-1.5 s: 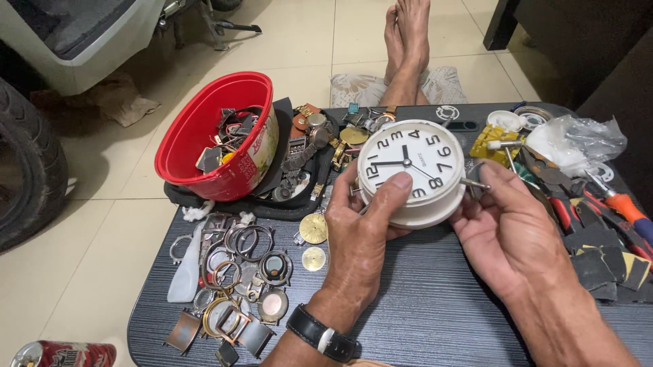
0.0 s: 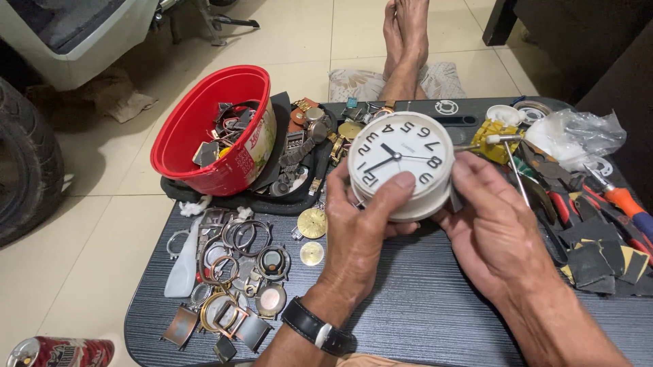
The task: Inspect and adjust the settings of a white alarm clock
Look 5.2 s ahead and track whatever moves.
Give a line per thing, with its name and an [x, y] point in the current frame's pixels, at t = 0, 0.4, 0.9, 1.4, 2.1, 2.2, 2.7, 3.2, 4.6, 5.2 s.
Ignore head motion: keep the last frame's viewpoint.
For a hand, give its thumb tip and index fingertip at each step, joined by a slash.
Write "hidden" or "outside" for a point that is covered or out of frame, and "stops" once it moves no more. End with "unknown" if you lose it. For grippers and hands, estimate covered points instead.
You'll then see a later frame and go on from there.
white alarm clock: [401, 163] [414, 170] [416, 172] [413, 167] [404, 163] [415, 167] [405, 162] [404, 164] [407, 172] [403, 169]
small dark sandpaper piece: [454, 198] [463, 197] [473, 197] hidden hidden hidden hidden hidden [456, 167] [433, 182]
left hand: [402, 185]/[362, 155] [401, 179]/[349, 150] [394, 180]/[364, 156] [404, 181]/[357, 153] [393, 181]/[361, 157] [406, 185]/[367, 160] [400, 184]/[359, 155] [396, 179]/[364, 155] [390, 183]/[370, 154] [378, 170]/[378, 158]
right hand: [462, 170]/[443, 154] [475, 163]/[459, 157] [477, 163]/[457, 153] [480, 158]/[464, 159] [470, 157]/[455, 149] [477, 152]/[466, 145] [466, 156]/[455, 149] [468, 164]/[464, 150] [459, 169]/[420, 144] [446, 188]/[431, 137]

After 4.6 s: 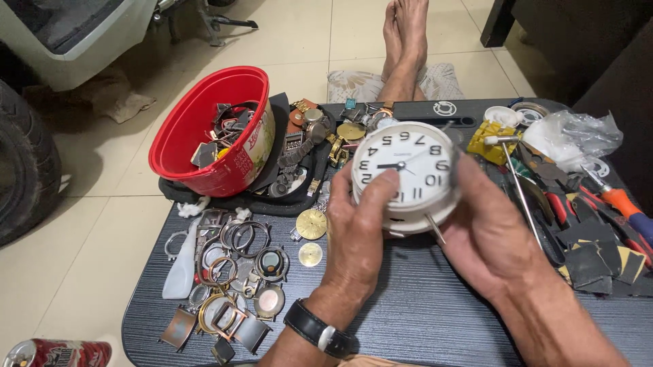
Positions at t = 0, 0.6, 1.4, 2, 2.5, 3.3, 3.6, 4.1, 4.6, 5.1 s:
white alarm clock: [405, 173] [401, 171] [412, 176] [407, 173] [415, 179] [415, 177] [418, 182] [416, 182] [398, 170] [397, 169]
small dark sandpaper piece: [454, 168] [432, 183] [463, 171] [448, 176] hidden hidden hidden hidden [421, 196] [445, 176]
left hand: [388, 185]/[368, 156] [376, 172]/[377, 160] [386, 178]/[376, 159] [385, 174]/[372, 160] [390, 180]/[382, 162] [390, 179]/[378, 159] [395, 183]/[379, 160] [395, 181]/[380, 159] [375, 170]/[364, 160] [371, 168]/[365, 161]
right hand: [457, 170]/[419, 145] [444, 190]/[429, 138] [472, 162]/[437, 154] [452, 163]/[419, 149] [471, 159]/[437, 152] [483, 161]/[456, 151] [476, 160]/[462, 144] [472, 169]/[462, 154] [431, 192]/[441, 150] [449, 175]/[457, 158]

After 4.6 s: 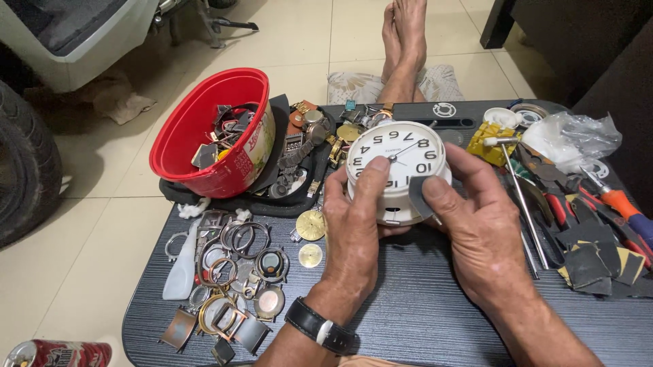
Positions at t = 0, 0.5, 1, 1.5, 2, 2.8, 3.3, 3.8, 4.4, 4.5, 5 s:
white alarm clock: [398, 170] [397, 169] [399, 171] [415, 172] [428, 186] [396, 168] [395, 164] [395, 165] [389, 162] [393, 161] [387, 160]
small dark sandpaper piece: [421, 196] [445, 176] [427, 204] hidden hidden [439, 188] [447, 190] [448, 190] [452, 176] [451, 176] [430, 199]
left hand: [375, 170]/[364, 160] [371, 168]/[365, 161] [371, 167]/[368, 162] [407, 184]/[368, 151] [414, 182]/[386, 162] [356, 160]/[373, 171] [371, 164]/[356, 166] [373, 162]/[353, 164] [365, 161]/[354, 166] [370, 163]/[355, 163] [363, 163]/[350, 163]
right hand: [431, 192]/[442, 150] [449, 176]/[457, 158] [432, 199]/[450, 162] [481, 154]/[456, 148] [482, 160]/[472, 149] [446, 183]/[446, 147] [451, 181]/[447, 166] [453, 183]/[449, 164] [466, 186]/[463, 184] [465, 186]/[470, 166] [447, 195]/[441, 167]

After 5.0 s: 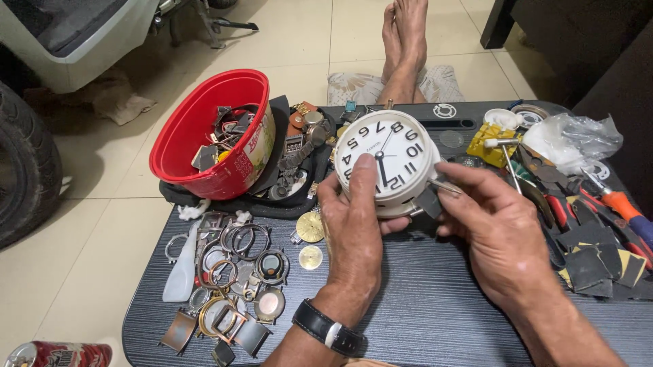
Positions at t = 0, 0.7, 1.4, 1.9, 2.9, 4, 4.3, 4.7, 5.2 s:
white alarm clock: [386, 162] [403, 168] [408, 173] [409, 173] [398, 167] [393, 163] [387, 162] [389, 163] [393, 164]
small dark sandpaper piece: [430, 201] [453, 199] [460, 192] [465, 187] hidden [457, 170] [442, 189] [439, 187] [447, 179]
left hand: [362, 166]/[349, 165] [379, 181]/[349, 162] [385, 186]/[368, 161] [392, 184]/[365, 157] [393, 182]/[350, 157] [377, 176]/[343, 159] [365, 173]/[349, 160] [371, 177]/[348, 160] [367, 176]/[354, 162]
right hand: [446, 197]/[440, 169] [461, 177]/[446, 156] [469, 169]/[459, 153] [473, 167]/[470, 153] [446, 183]/[453, 155] [463, 179]/[468, 158] [451, 180]/[445, 167] [447, 174]/[448, 167] [456, 161]/[451, 159]

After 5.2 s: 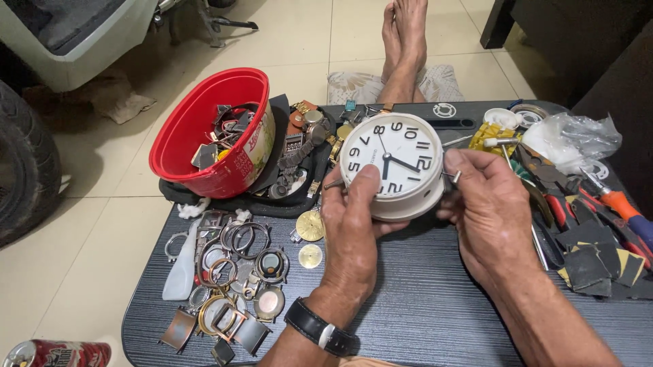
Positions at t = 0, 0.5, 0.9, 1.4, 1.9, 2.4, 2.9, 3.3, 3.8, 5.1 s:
white alarm clock: [393, 163] [400, 161] [395, 158] [400, 159] [407, 167] [417, 170] [412, 170] [428, 177] [424, 172] [419, 171]
small dark sandpaper piece: [447, 178] [451, 183] [438, 192] hidden hidden hidden hidden hidden hidden [469, 149]
left hand: [367, 175]/[354, 161] [387, 180]/[357, 162] [388, 177]/[350, 155] [403, 189]/[356, 153] [410, 192]/[359, 156] [414, 188]/[367, 164] [409, 192]/[374, 157] [407, 186]/[375, 171] [404, 182]/[356, 154] [409, 185]/[382, 155]
right hand: [456, 160]/[451, 158] [460, 171]/[447, 158] [449, 182]/[446, 179] [458, 171]/[447, 162] [463, 165]/[453, 159] [486, 150]/[450, 145] [469, 161]/[443, 151] [485, 151]/[453, 145] [481, 160]/[451, 148] [480, 143]/[438, 139]

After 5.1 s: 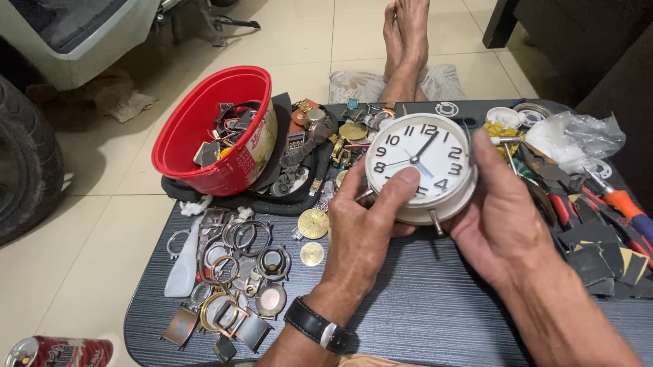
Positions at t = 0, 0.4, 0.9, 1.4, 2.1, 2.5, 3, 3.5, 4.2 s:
white alarm clock: [419, 167] [404, 158] [406, 162] [410, 166] [405, 165] [415, 169] [415, 170] [401, 161] [409, 161]
small dark sandpaper piece: [470, 145] [468, 155] [465, 167] [462, 179] [453, 185] [473, 194] [469, 196] [444, 200] [466, 177]
left hand: [410, 181]/[383, 152] [394, 174]/[371, 152] [410, 179]/[369, 150] [393, 171]/[381, 156] [381, 168]/[377, 162] [400, 175]/[375, 156] [404, 178]/[375, 149] [389, 173]/[363, 153] [404, 182]/[361, 154]
right hand: [482, 139]/[439, 135] [462, 171]/[437, 160] [460, 174]/[427, 149] [472, 162]/[439, 151] [462, 184]/[442, 155] [478, 160]/[470, 155] [480, 169]/[470, 163] [451, 196]/[458, 157] [472, 172]/[463, 143]

